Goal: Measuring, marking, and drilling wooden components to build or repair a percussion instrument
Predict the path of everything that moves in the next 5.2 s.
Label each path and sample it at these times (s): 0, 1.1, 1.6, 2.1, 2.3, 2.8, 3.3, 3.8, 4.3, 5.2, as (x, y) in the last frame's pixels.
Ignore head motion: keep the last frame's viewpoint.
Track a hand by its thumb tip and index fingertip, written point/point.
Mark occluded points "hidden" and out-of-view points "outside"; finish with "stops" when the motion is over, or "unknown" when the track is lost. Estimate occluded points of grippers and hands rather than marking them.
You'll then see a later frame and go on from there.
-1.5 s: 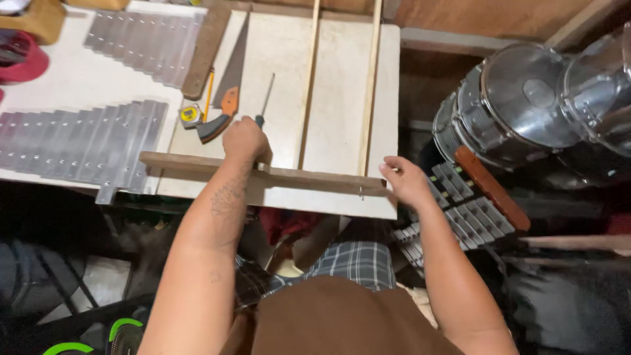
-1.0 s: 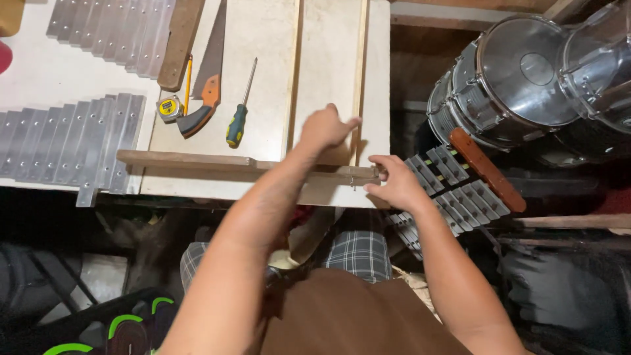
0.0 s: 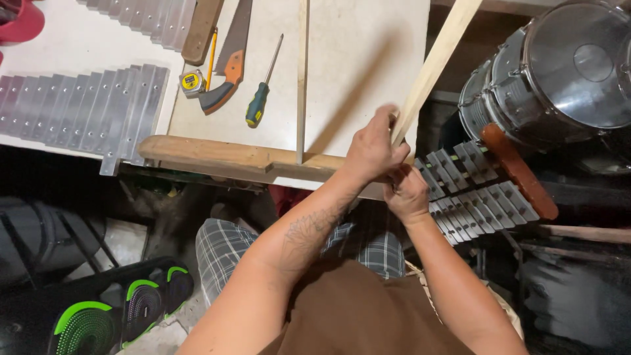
pale wooden slat: (436, 61) (374, 73) (379, 75) (382, 85) (383, 86) (386, 88) (386, 88) (386, 90) (388, 91) (369, 101)
brown wooden rail with attached slat: (268, 161) (269, 162) (268, 167) (263, 173) (263, 173) (260, 172) (260, 173) (261, 172) (260, 173) (254, 179)
left hand: (404, 143)/(393, 112) (381, 123)/(376, 109) (388, 126)/(386, 116) (384, 138)/(383, 121) (384, 141)/(385, 125) (385, 141)/(385, 124) (385, 141)/(385, 123) (384, 143)/(383, 123) (385, 144)/(385, 123) (373, 160)/(378, 129)
right hand: (388, 173)/(386, 177) (392, 181)/(385, 174) (389, 188)/(384, 183) (390, 211)/(381, 204) (389, 212)/(381, 204) (387, 209)/(379, 204) (387, 209)/(381, 204) (385, 207)/(380, 203) (386, 208)/(379, 205) (380, 260)/(372, 232)

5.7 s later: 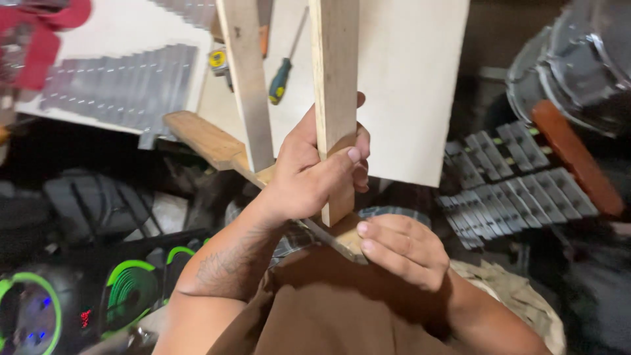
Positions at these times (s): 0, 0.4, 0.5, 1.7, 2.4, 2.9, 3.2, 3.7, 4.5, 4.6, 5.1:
pale wooden slat: (336, 74) (254, 86) (214, 90) (166, 90) (341, 52) (404, 37) (409, 37) (416, 40) (416, 33) (416, 39) (419, 46)
brown wooden rail with attached slat: (242, 161) (195, 172) (166, 173) (146, 186) (215, 164) (256, 151) (258, 147) (259, 141) (260, 140) (265, 141) (281, 140)
left hand: (358, 148)/(360, 102) (290, 167)/(296, 101) (253, 181)/(265, 108) (219, 183)/(227, 108) (354, 116)/(365, 91) (394, 113)/(405, 80) (397, 103)/(402, 75) (401, 107)/(405, 73) (402, 107)/(403, 80) (406, 104)/(403, 78) (414, 107)/(408, 83)
right hand: (374, 256)/(368, 243) (338, 279)/(336, 278) (320, 293)/(312, 296) (311, 298)/(304, 302) (358, 246)/(369, 225) (391, 200)/(399, 199) (391, 196)/(402, 197) (395, 196)/(398, 189) (400, 189)/(397, 182) (401, 180)/(401, 176) (416, 169)/(413, 164)

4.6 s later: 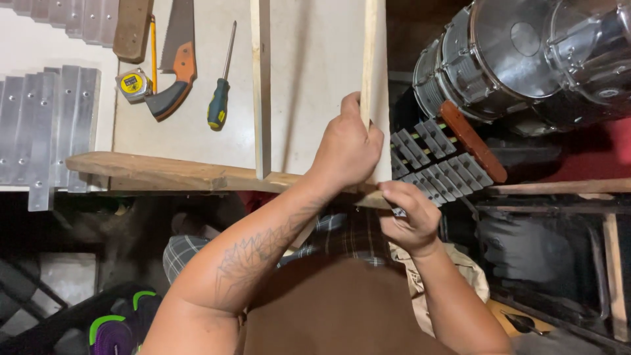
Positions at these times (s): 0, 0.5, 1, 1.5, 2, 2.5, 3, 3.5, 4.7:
pale wooden slat: (370, 64) (363, 67) (360, 65) (355, 70) (355, 72) (357, 69) (353, 71) (365, 71) (374, 62)
brown wooden rail with attached slat: (229, 179) (243, 173) (243, 170) (242, 170) (243, 168) (242, 167) (241, 167) (243, 168) (235, 163)
left hand: (371, 126)/(359, 100) (367, 124)/(355, 100) (361, 125)/(351, 103) (356, 130)/(346, 109) (357, 130)/(346, 109) (357, 130)/(346, 110) (354, 129)/(343, 111) (365, 130)/(354, 109) (388, 68)/(385, 87)
right hand: (376, 196)/(379, 193) (378, 179)/(377, 177) (371, 181)/(370, 173) (368, 180)/(364, 174) (370, 179)/(364, 173) (369, 181)/(364, 172) (369, 180)/(363, 170) (370, 181)/(362, 173) (353, 178)/(358, 157)

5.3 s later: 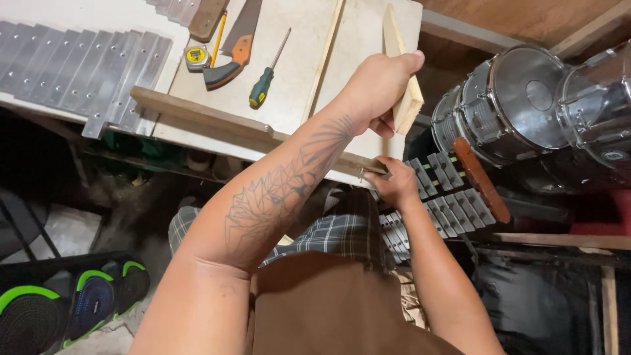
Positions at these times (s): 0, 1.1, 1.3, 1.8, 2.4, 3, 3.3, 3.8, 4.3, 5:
pale wooden slat: (402, 69) (385, 89) (374, 100) (367, 102) (384, 96) (393, 86) (395, 72) (385, 83) (383, 85) (377, 87)
yellow pencil: (218, 39) (218, 39) (218, 39) (218, 39) (222, 22) outside (219, 108) (320, 242) (319, 231) (310, 228)
left hand: (420, 57)/(414, 96) (402, 105)/(388, 122) (389, 115)/(374, 116) (371, 151)/(358, 141) (219, 40)/(218, 42) (213, 30)/(210, 25) (270, 68)/(257, 75) (363, 182)/(363, 167) (360, 172)/(363, 157) (348, 168)/(358, 157)
right hand: (368, 175)/(373, 160) (398, 160)/(398, 174) (401, 157)/(404, 157) (373, 132)/(350, 137) (399, 122)/(372, 127) (426, 90)/(377, 87) (425, 62)/(376, 67) (405, 64)/(370, 80) (402, 65)/(369, 83) (385, 67)/(369, 88)

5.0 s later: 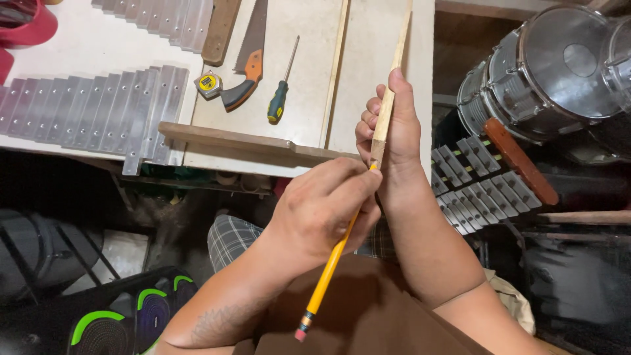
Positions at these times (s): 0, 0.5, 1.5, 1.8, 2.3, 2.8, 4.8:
pale wooden slat: (390, 91) (392, 90) (392, 93) (387, 90) (382, 97) (386, 93) (242, 161)
yellow pencil: (338, 250) (323, 242) (322, 254) (334, 257) (268, 262) (103, 120) (191, 92)
left hand: (369, 190)/(378, 178) (373, 172)/(344, 194) (371, 188)/(373, 179) (374, 186)/(362, 180) (318, 201)/(333, 183) (133, 152)/(112, 140) (227, 216)/(162, 151)
right hand: (397, 70)/(382, 92) (395, 72)/(382, 94) (401, 74)/(378, 95) (390, 76)/(375, 97) (387, 81)/(371, 99) (393, 98)/(378, 113) (226, 203)/(221, 185)

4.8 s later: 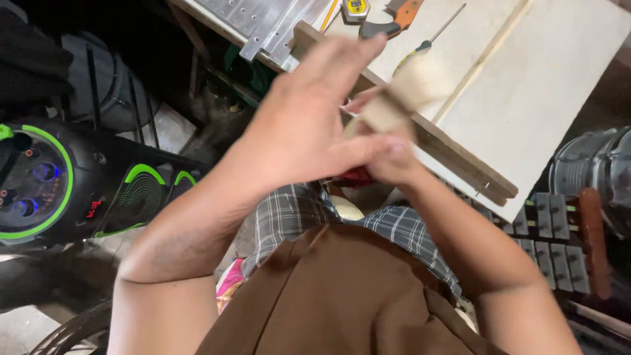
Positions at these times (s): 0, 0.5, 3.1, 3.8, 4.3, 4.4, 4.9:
pale wooden slat: (404, 97) (332, 126) (333, 126) (333, 124) (336, 119) (339, 118) (338, 124)
orange electric drill: hidden hidden outside outside (121, 69) (139, 86) (255, 90)
left hand: (395, 141)/(381, 41) (335, 141)/(338, 108) outside (81, 69)/(85, 79) unknown
right hand: (364, 130)/(363, 110) (323, 140)/(323, 125) (332, 134)/(337, 118) (322, 134)/(331, 111) (326, 132)/(336, 111) stops

